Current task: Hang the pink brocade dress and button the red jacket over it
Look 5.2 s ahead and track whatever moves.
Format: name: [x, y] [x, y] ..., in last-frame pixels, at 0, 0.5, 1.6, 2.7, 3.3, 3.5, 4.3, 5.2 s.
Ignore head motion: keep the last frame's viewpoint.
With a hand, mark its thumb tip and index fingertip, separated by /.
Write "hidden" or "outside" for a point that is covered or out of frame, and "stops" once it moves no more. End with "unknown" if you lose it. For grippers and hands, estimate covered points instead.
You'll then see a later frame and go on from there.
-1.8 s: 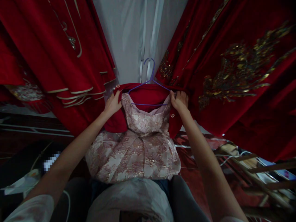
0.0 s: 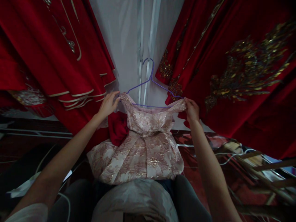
pink brocade dress: [143, 146] [144, 145] [147, 151] [148, 154] [148, 153] [148, 152] [142, 147] [141, 145]
left hand: [120, 99]/[120, 93] [126, 97]/[127, 94] [121, 110]/[121, 114] [149, 116]/[149, 116] [155, 116]/[154, 118] [142, 116]/[139, 116] [112, 98]/[112, 100] [118, 118]/[117, 117]
right hand: [187, 99]/[185, 100] [187, 100]/[186, 100] [189, 107]/[189, 108] [198, 108]/[197, 109] [175, 95]/[174, 97] [174, 95]/[175, 98] [176, 93]/[177, 98] [175, 94]/[178, 100]

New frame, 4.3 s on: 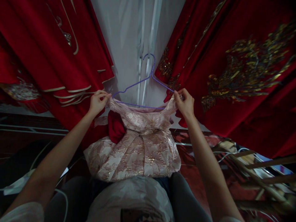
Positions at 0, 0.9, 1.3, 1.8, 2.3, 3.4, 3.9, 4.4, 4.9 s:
red jacket: [116, 128] [116, 126] [114, 124] [120, 108] [131, 103] [138, 100] [140, 102] [141, 106] [141, 105]
pink brocade dress: [141, 146] [140, 144] [141, 145] [140, 147] [139, 155] stops
left hand: [110, 95]/[110, 97] [116, 116]/[115, 115] [115, 112]/[115, 111] [129, 83]/[129, 81] [134, 86]/[136, 87] [134, 91]/[133, 93] [136, 95]/[135, 95] [136, 99]/[136, 98] [141, 112]/[140, 110]
right hand: [175, 92]/[177, 96] [175, 93]/[177, 99] [175, 93]/[177, 99] [171, 96]/[174, 102] [157, 102]/[161, 102] [181, 93]/[180, 89] [168, 108]/[173, 108] [145, 104]/[148, 103] [144, 107]/[149, 104]

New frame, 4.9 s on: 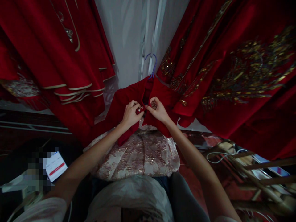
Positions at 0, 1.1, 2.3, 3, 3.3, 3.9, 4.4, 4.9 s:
left hand: [142, 111]/[142, 110] [149, 113]/[149, 110] [151, 113]/[151, 114] [152, 112]/[152, 110] [152, 112]/[152, 110] [152, 111]/[152, 111] [152, 110]/[153, 109] [153, 113]/[151, 111]
right hand: [146, 106]/[151, 104] [153, 109]/[152, 105] [154, 111]/[154, 103] [155, 109]/[154, 102] [155, 110]/[155, 102] [156, 109]/[154, 102] [154, 114]/[153, 101] [156, 120]/[159, 111]

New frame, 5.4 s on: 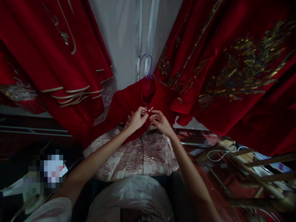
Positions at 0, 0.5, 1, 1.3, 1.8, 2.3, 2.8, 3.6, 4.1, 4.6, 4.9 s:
red jacket: [143, 104] [143, 106] [144, 106] [144, 106] [143, 108] [141, 107] [138, 107] [138, 107] [141, 109] stops
left hand: [147, 114]/[147, 112] [147, 113]/[149, 115] [150, 117]/[147, 120] [148, 112]/[147, 117] [134, 114]/[129, 111] [132, 113]/[132, 114] [130, 110]/[131, 114] [131, 117]/[130, 115] [137, 130]/[135, 123] [136, 130]/[134, 128] [133, 128]/[133, 125]
right hand: [150, 120]/[152, 112] [156, 118]/[157, 120] [157, 114]/[159, 114] [145, 129]/[148, 121] [143, 124]/[149, 120] [137, 119]/[136, 117] [134, 115]/[135, 115] [135, 115]/[133, 114] [144, 126]/[141, 127] [148, 126]/[148, 122] [144, 130]/[144, 128]

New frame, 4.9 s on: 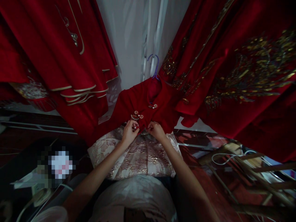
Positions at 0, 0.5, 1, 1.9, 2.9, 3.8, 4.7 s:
left hand: [138, 128]/[138, 125] [139, 130]/[138, 128] [141, 131]/[140, 129] [142, 133]/[141, 129] [143, 133]/[141, 133] [137, 117]/[138, 117] [146, 115]/[147, 114]
right hand: [148, 131]/[148, 128] [144, 130]/[145, 128] [142, 129]/[143, 127] [151, 122]/[151, 122] [143, 134]/[143, 132] [145, 139]/[145, 138] [148, 143]/[147, 143]

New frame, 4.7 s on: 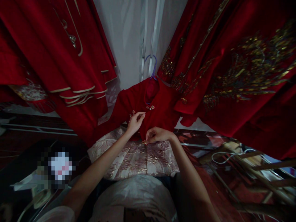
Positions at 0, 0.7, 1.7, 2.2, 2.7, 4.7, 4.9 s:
red jacket: [146, 110] [148, 112] [148, 113] [147, 114] [149, 93] [116, 129] [120, 127]
pink brocade dress: [140, 157] [140, 157] [140, 157] [140, 157] [140, 157] [140, 157] [143, 144]
left hand: [145, 115]/[146, 114] [150, 107]/[151, 105] [150, 110]/[151, 109] [144, 109]/[145, 107] [126, 101]/[125, 88] [125, 116]/[125, 110] [125, 97]/[124, 89]
right hand: [148, 143]/[146, 142] [148, 144]/[147, 142] [149, 127]/[149, 126] [143, 108]/[146, 99] [165, 105]/[176, 97] [181, 90]/[179, 96] [178, 94]/[178, 95]

